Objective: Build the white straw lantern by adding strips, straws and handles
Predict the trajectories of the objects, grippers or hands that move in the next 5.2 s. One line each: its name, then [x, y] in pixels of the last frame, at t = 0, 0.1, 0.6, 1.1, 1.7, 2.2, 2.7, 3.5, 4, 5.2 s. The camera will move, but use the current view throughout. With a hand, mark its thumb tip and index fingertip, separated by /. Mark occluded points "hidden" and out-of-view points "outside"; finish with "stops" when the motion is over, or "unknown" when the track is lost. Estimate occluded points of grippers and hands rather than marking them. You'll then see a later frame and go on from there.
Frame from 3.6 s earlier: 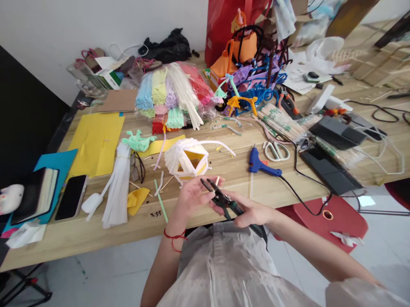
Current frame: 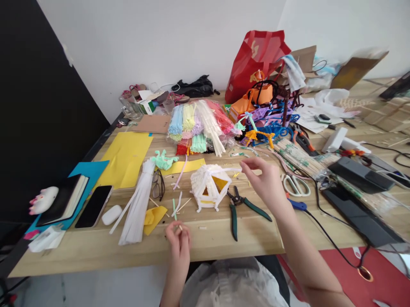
long cream pipe cleaner: hidden hidden hidden hidden hidden hidden [219, 140] [202, 123] [195, 126] [167, 144]
left hand: [185, 227]/[183, 223] [183, 219]/[184, 217] [179, 198]/[180, 201] [193, 215]/[190, 208] [180, 205]/[179, 199] [223, 157]/[223, 133] [216, 141]/[216, 139] [210, 126]/[212, 133] [205, 131]/[196, 130] [173, 125]/[172, 138]
right hand: [242, 166]/[240, 167] [233, 167]/[231, 168] [236, 193]/[235, 194] [238, 162]/[236, 160] [226, 147]/[223, 148] [221, 143]/[221, 149] [227, 140]/[229, 146] [228, 141]/[217, 157] [219, 160]/[222, 163] [215, 148]/[210, 146]

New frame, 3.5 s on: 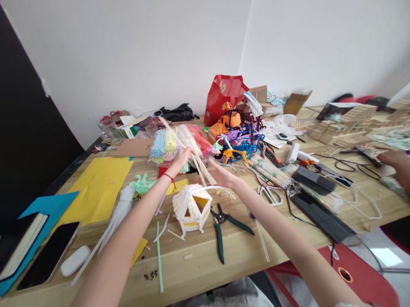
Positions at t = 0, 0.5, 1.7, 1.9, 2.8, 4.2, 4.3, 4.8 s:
white and yellow lantern: [192, 208] [192, 208] [192, 208] [192, 208] [198, 192] [197, 180] stops
long cream pipe cleaner: [183, 147] [176, 151] [149, 170] [156, 191] [185, 231] [215, 235] [216, 241] [214, 240]
short wooden stick: hidden hidden hidden [156, 178] hidden [183, 202] stops
left hand: [190, 149]/[193, 156] [185, 154]/[177, 154] [155, 152]/[154, 164] [161, 174]/[158, 185] [188, 215]/[193, 211] [182, 207]/[185, 208] [182, 206]/[185, 208] [186, 202]/[187, 201]
right hand: [207, 162]/[198, 178] [201, 180]/[204, 183] [197, 169]/[192, 167] [189, 165]/[190, 168] [211, 206]/[202, 204] [196, 203]/[194, 206] [193, 209]/[191, 212] [190, 205]/[188, 210]

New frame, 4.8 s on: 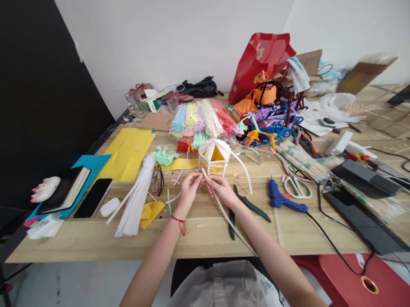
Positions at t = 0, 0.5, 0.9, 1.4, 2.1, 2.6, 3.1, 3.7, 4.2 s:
right hand: [206, 180]/[203, 184] [206, 180]/[206, 179] [205, 180]/[207, 178] [207, 179]/[206, 175] [208, 175]/[208, 179] [207, 177]/[208, 180] [206, 178]/[206, 174] [205, 178]/[205, 177] [206, 177]/[206, 179]

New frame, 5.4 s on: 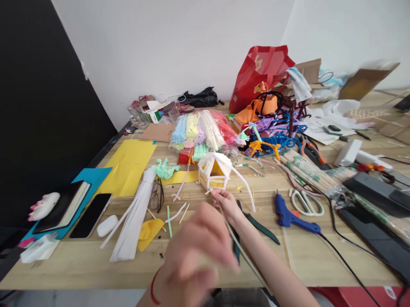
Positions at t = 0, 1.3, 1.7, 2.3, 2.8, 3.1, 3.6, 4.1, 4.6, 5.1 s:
long cream pipe cleaner: [237, 240] [237, 240] [235, 241] [233, 240] [186, 243] [183, 239] [194, 206] [188, 231] [185, 240] [183, 243]

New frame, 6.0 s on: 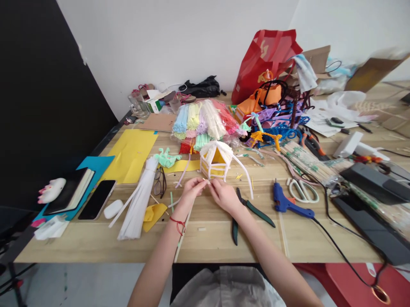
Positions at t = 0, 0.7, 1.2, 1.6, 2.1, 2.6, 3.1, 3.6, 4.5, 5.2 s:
long cream pipe cleaner: [187, 219] [189, 219] [189, 219] [186, 220] [186, 221] [186, 220] [186, 221] [192, 220] [189, 211] [192, 203]

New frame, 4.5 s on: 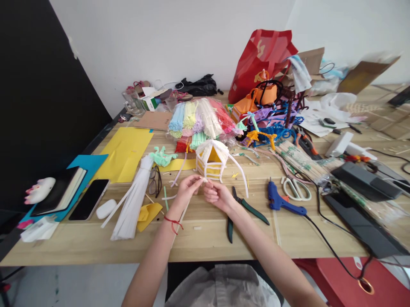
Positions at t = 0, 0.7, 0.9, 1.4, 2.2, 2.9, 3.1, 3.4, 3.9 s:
long cream pipe cleaner: [184, 211] [188, 202] [199, 180] [202, 179] [203, 179] [201, 181] [201, 183] [202, 183] [203, 180]
right hand: [207, 178]/[208, 191] [205, 181]/[204, 191] [203, 183]/[202, 189] [205, 180]/[208, 190] [204, 185]/[205, 186] [203, 185]/[202, 187] [203, 186]/[202, 189] [203, 187]/[202, 189] [204, 183]/[204, 190]

